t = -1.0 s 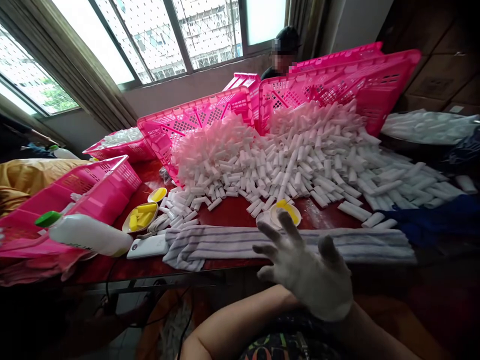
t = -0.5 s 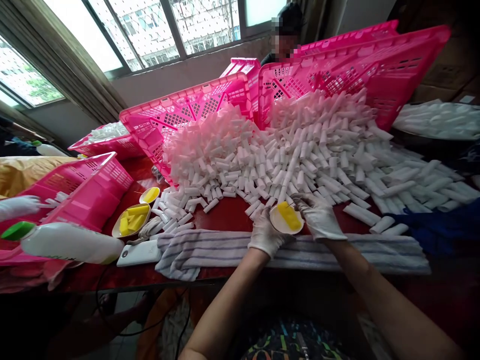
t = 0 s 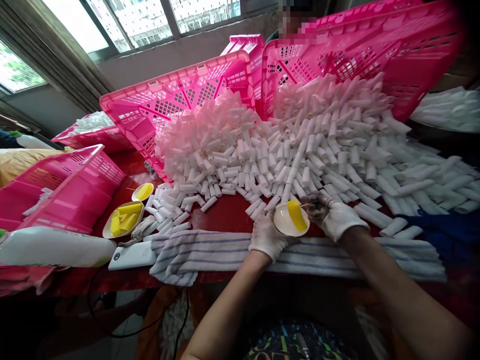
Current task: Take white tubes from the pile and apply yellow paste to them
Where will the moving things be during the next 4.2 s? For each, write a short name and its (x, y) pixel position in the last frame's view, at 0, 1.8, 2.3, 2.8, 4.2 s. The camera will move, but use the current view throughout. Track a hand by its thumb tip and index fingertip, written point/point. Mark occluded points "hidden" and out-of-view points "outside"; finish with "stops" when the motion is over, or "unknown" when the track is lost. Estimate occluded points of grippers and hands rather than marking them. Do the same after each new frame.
left hand: (301, 237)/(279, 205) (300, 236)/(277, 207) (236, 202)/(236, 194) (243, 209)/(246, 199) (256, 208)/(244, 205)
right hand: (313, 193)/(311, 198) (320, 201)/(313, 202) (373, 200)/(377, 203) (343, 205)/(349, 205) (310, 233)/(309, 230)

